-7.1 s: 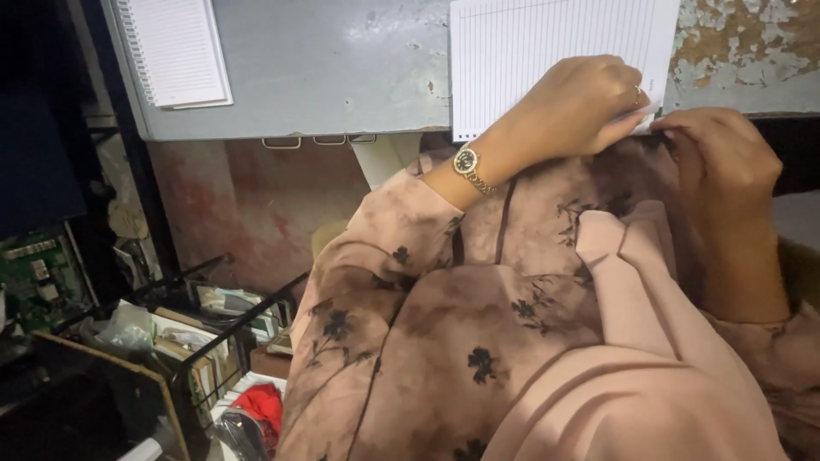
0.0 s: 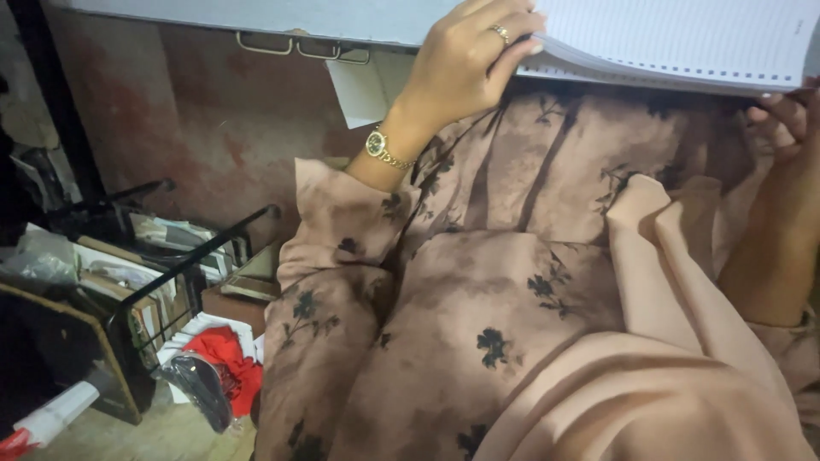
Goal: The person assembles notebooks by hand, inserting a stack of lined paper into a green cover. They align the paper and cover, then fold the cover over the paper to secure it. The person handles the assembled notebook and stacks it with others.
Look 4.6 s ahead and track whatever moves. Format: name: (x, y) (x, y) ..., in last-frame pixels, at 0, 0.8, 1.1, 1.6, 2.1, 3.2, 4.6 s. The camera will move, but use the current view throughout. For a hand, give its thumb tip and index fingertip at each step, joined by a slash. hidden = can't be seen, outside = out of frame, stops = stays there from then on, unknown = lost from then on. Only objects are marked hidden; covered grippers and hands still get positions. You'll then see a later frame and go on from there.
stack of punched lined paper: (673, 23) (672, 26) (676, 29) (676, 39) (682, 40) (676, 52) (699, 33)
left hand: (535, 37)/(537, 27) (538, 35)/(546, 25) (546, 34)/(553, 25) (547, 38)/(554, 32) (550, 43)/(554, 36) (617, 108)/(609, 43) (604, 39)/(602, 65)
right hand: (810, 86)/(800, 75) (814, 108)/(801, 106) (811, 116)/(811, 115) (817, 110)/(815, 111) outside (809, 120)/(797, 123) (688, 94)/(701, 87)

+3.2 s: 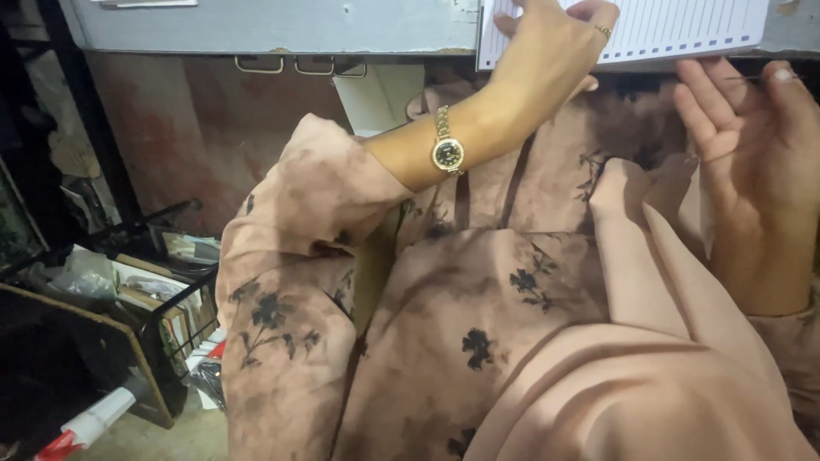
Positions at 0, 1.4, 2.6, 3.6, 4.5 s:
stack of punched lined paper: (634, 19) outside (652, 0) (653, 0) outside
left hand: (588, 82)/(564, 17) (562, 15)/(563, 41) (553, 11)/(561, 50) (553, 12)/(558, 52) outside
right hand: (773, 71)/(763, 76) (653, 61)/(663, 51) (655, 58)/(663, 59) (649, 67)/(660, 60) (705, 26)/(685, 32)

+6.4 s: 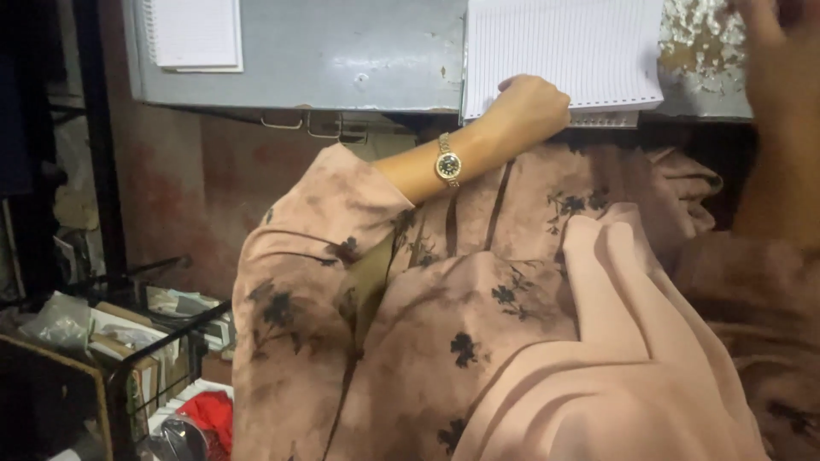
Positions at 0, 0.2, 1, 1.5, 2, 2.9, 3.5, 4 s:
stack of punched lined paper: (564, 51) (559, 61) (580, 46) (472, 63) (351, 19) (374, 20) (382, 17) (386, 23)
notebook cover with printed page: (596, 119) (596, 119) (596, 119) (596, 62) (564, 61) (547, 63) stops
left hand: (528, 105)/(529, 111) (517, 112)/(524, 129) (476, 82)/(470, 66) (401, 97)/(401, 67) (295, 88)/(295, 63) (302, 67)/(290, 41) (317, 66)/(312, 51) (315, 67)/(311, 54)
right hand: (746, 6)/(737, 31) (709, 93)/(692, 106) (655, 75)/(662, 57) (628, 52)/(635, 29) (677, 2)/(678, 4) (447, 29)/outside (457, 26)/(436, 5) (466, 18)/(454, 12)

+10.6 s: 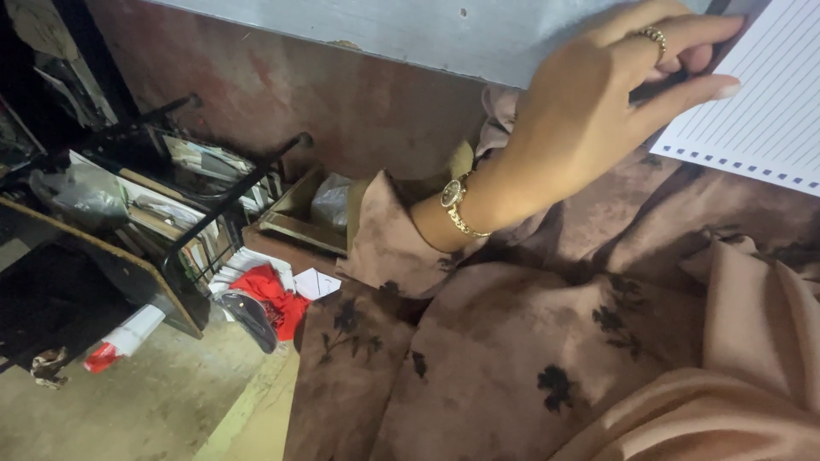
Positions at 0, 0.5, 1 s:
stack of punched lined paper: (766, 109) outside outside
left hand: (722, 86)/(730, 21) (774, 76)/outside (772, 81)/(783, 18)

